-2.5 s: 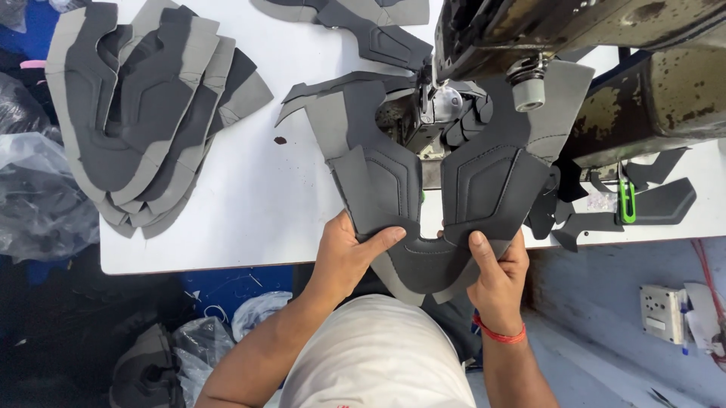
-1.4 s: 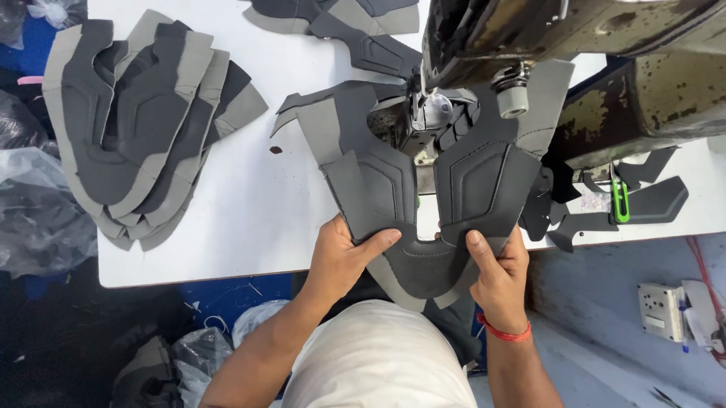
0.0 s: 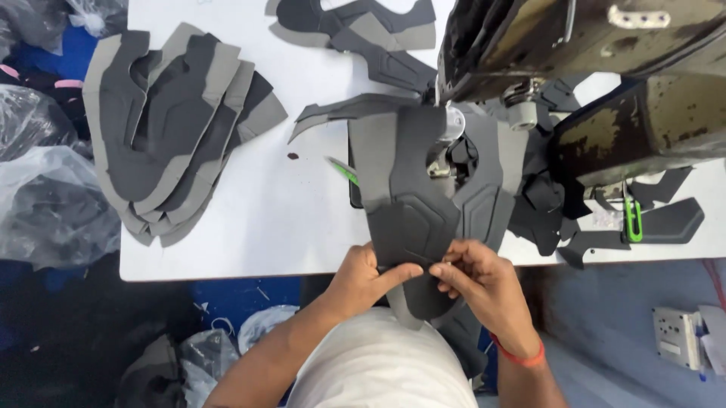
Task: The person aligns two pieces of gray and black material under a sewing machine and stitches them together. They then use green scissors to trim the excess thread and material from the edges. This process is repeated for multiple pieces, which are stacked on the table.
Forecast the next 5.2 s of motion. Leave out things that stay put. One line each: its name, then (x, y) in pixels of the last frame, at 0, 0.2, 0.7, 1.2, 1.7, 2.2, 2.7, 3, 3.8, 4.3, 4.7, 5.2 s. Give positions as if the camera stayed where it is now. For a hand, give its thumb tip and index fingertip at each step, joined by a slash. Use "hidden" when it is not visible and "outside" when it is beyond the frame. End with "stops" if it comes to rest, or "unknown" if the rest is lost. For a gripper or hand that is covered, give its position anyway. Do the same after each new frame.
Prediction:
gray and black shoe upper: (429, 210) (439, 222) (472, 230) (459, 229) (447, 220) (437, 209) (434, 187) (437, 180) (441, 164) (436, 154) (431, 153) (412, 155)
left hand: (417, 272)/(415, 258) (426, 282)/(420, 265) (449, 245)/(420, 242) (419, 225)/(414, 234) (415, 207)/(384, 222) (415, 183)/(391, 200) (413, 140)/(406, 154) (411, 131)/(404, 135) (421, 139)/(393, 109) (407, 155)/(393, 115) (407, 133)/(405, 90) (414, 132)/(418, 105)
right hand: (439, 267)/(441, 255) (449, 280)/(453, 271) (467, 289)/(475, 282) (454, 289)/(465, 272) (449, 280)/(461, 262) (445, 264)/(458, 242) (444, 224)/(473, 169) (448, 209)/(477, 153) (452, 177)/(473, 133) (450, 167)/(458, 176) (445, 164)/(456, 142) (426, 158)/(447, 128)

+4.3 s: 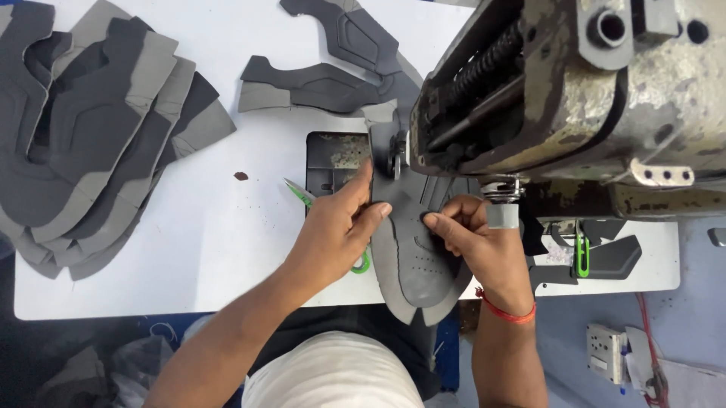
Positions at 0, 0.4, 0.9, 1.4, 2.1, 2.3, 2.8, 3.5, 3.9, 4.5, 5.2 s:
gray and black shoe upper: (417, 206) (413, 206) (392, 206) (389, 210) (388, 212) (390, 205) (382, 200) (432, 210) (431, 212) (427, 211) (424, 211)
left hand: (386, 210)/(372, 157) (388, 187)/(388, 134) (395, 185)/(401, 145) (390, 205)/(395, 145) (388, 208)/(400, 139) (389, 200)/(401, 129) (384, 175)/(401, 110) (389, 176)/(401, 98) (389, 174)/(398, 98) (388, 171)/(403, 95) (391, 161)/(411, 103)
right hand: (431, 219)/(438, 229) (426, 217)/(439, 191) (407, 212)/(432, 177) (434, 195)/(438, 172) (432, 196)/(436, 174) (435, 190)/(435, 186) (449, 228)/(454, 238) (420, 240)/(409, 229) (422, 239)/(411, 233) (417, 239)/(408, 232) (410, 241)/(400, 240)

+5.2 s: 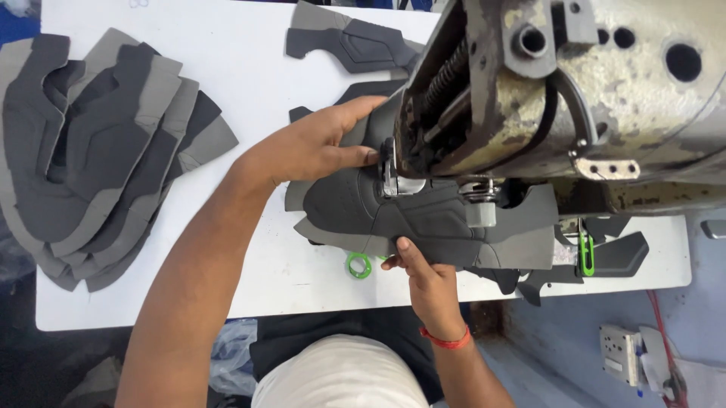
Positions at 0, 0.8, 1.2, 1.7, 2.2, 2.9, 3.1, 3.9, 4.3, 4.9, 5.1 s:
gray and black shoe upper: (414, 209) (380, 191) (384, 191) (382, 183) (379, 188) (379, 188) (379, 188) (379, 188) (379, 188) (362, 173) (358, 168)
gray and black shoe upper: (363, 68) (363, 68) (363, 68) (363, 68) (363, 68) (298, 86) (273, 138) (281, 72) (320, 38) stops
green scissors: (358, 263) (358, 263) (358, 263) (358, 263) (347, 243) (355, 253) (354, 256) (355, 248) (363, 240) stops
left hand: (379, 162)/(397, 105) (370, 180)/(356, 145) (373, 184)/(351, 154) (378, 183)/(346, 155) (317, 178)/(279, 144) (299, 121)/(286, 119) (261, 168)/(237, 144) (211, 148)/(179, 113) (311, 209)/(343, 252) (364, 196)/(368, 189) (364, 194)/(369, 190)
right hand: (406, 239)/(395, 239) (455, 219)/(460, 203) (440, 215)/(442, 204) (449, 198)/(452, 185) (365, 271)/(369, 244) (365, 290)/(383, 287) (353, 300)/(370, 293) (365, 277)/(384, 269) (403, 283)/(447, 233) (423, 239)/(445, 201) (427, 226)/(446, 190)

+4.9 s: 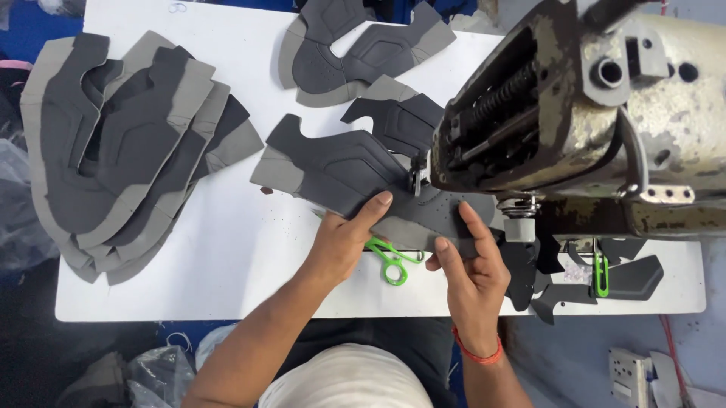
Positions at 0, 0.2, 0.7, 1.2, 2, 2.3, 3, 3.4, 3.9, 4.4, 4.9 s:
gray and black shoe upper: (386, 176) (381, 170) (371, 144) (371, 150) (364, 146) stops
gray and black shoe upper: (108, 136) (108, 136) (108, 136) (108, 136) (108, 136) (108, 136) (108, 136) (112, 130) (68, 158) (345, 253) (387, 258)
small black fabric strip: hidden hidden hidden hidden (554, 279) (555, 284) (361, 301) (393, 283) (331, 326) (433, 319) (521, 282)
left hand: (384, 199)/(387, 193) (384, 197)/(388, 193) (384, 162)/(391, 163) (377, 181)/(375, 186) (382, 298)/(377, 295) (385, 301)/(378, 298) (368, 307)/(372, 301) (59, 156)/outside (1, 160)/outside (253, 336)/(257, 303) (363, 311)/(367, 282)
right hand: (441, 244)/(463, 207) (444, 231)/(464, 197) (455, 192)/(444, 186) (418, 314)/(416, 303) (498, 270)/(524, 249) (515, 276)/(532, 269) (386, 327)/(383, 300) (406, 321)/(401, 296) (346, 357)/(343, 345) (391, 327)/(388, 310) (524, 306)/(523, 289)

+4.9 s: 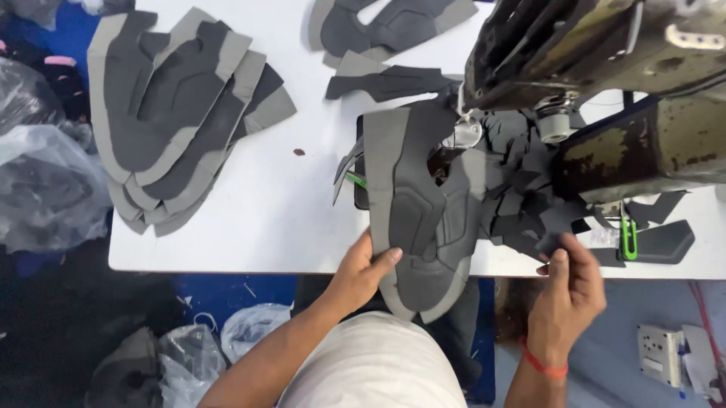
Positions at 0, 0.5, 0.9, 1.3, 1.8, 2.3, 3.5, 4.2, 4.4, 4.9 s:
gray and black shoe upper: (422, 210) (425, 222) (424, 224) (427, 225) (428, 232) (427, 233) (447, 226) stops
small black fabric strip: (556, 227) (393, 237) (390, 234) (396, 234) (399, 236) (399, 237) (374, 227) (379, 224) stops
left hand: (400, 251)/(403, 228) (374, 255)/(387, 245) (385, 254)/(387, 229) (405, 266)/(408, 240) (412, 265)/(410, 245) (412, 270)/(411, 248) (413, 265)/(411, 252) (415, 263)/(412, 246) (417, 264)/(412, 247) (417, 266)/(416, 253)
right hand: (559, 249)/(558, 234) (410, 280)/(411, 254) (404, 282)/(405, 256) (460, 269)/(459, 241) (452, 284)/(447, 254) (443, 282)/(437, 271) (489, 280)/(497, 249) stops

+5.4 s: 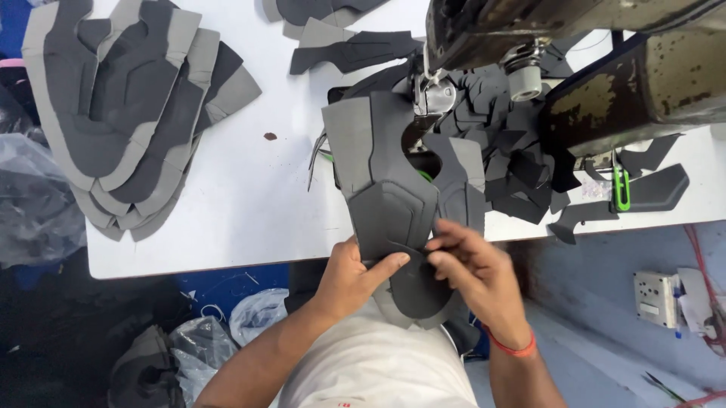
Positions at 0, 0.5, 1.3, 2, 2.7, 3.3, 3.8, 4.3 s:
gray and black shoe upper: (403, 206) (422, 216) (461, 208) (446, 206) (431, 186) (427, 170) (429, 150) (424, 148)
small black fabric strip: (370, 224) (389, 239) (426, 220) (408, 224) (399, 210) (399, 175) (402, 145) (399, 145)
left hand: (403, 259)/(401, 243) (417, 277)/(413, 260) (447, 259)/(440, 217) (415, 198)/(396, 212) (405, 171)/(388, 189) (402, 127)/(388, 149) (404, 87)/(400, 107) (412, 114)/(392, 114)
right hand: (438, 257)/(438, 225) (438, 280)/(444, 255) (460, 265)/(464, 262) (444, 261)/(452, 264) (435, 252)/(443, 256) (437, 220)/(445, 221) (446, 181)/(455, 182) (442, 183)/(464, 127)

